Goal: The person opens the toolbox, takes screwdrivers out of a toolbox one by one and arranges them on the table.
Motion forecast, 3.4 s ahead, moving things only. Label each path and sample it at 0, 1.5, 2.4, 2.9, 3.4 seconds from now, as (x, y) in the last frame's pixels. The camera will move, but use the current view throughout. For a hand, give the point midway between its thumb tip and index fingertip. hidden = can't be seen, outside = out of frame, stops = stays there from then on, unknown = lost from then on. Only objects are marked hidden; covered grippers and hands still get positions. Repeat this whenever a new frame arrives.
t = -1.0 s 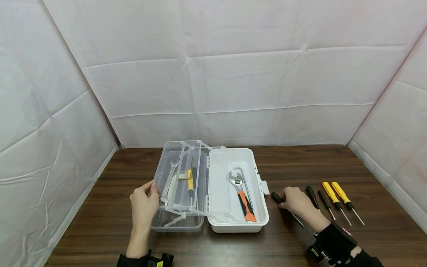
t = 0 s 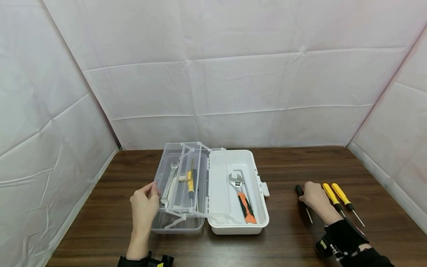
left hand: (159, 182) (159, 182) (159, 182) (162, 181) (167, 173)
right hand: (302, 195) (258, 184) stops

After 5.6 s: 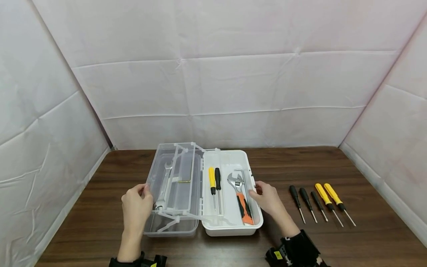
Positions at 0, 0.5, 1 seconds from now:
right hand: (252, 184) (237, 170) (214, 177)

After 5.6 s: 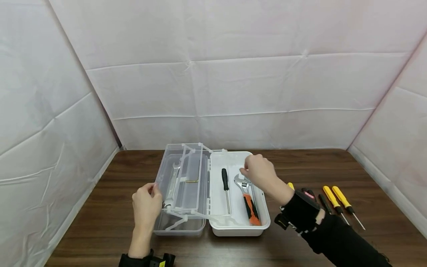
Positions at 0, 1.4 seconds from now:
right hand: (244, 169) (221, 176)

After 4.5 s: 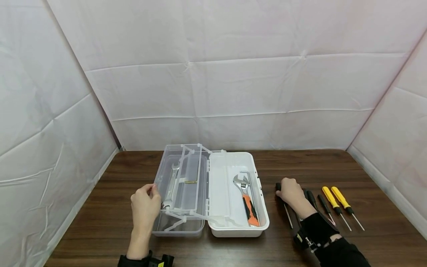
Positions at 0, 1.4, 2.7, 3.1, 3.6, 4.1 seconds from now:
left hand: (159, 184) (160, 183) (161, 204) (156, 214) (152, 208) (158, 189)
right hand: (280, 189) (258, 190) stops

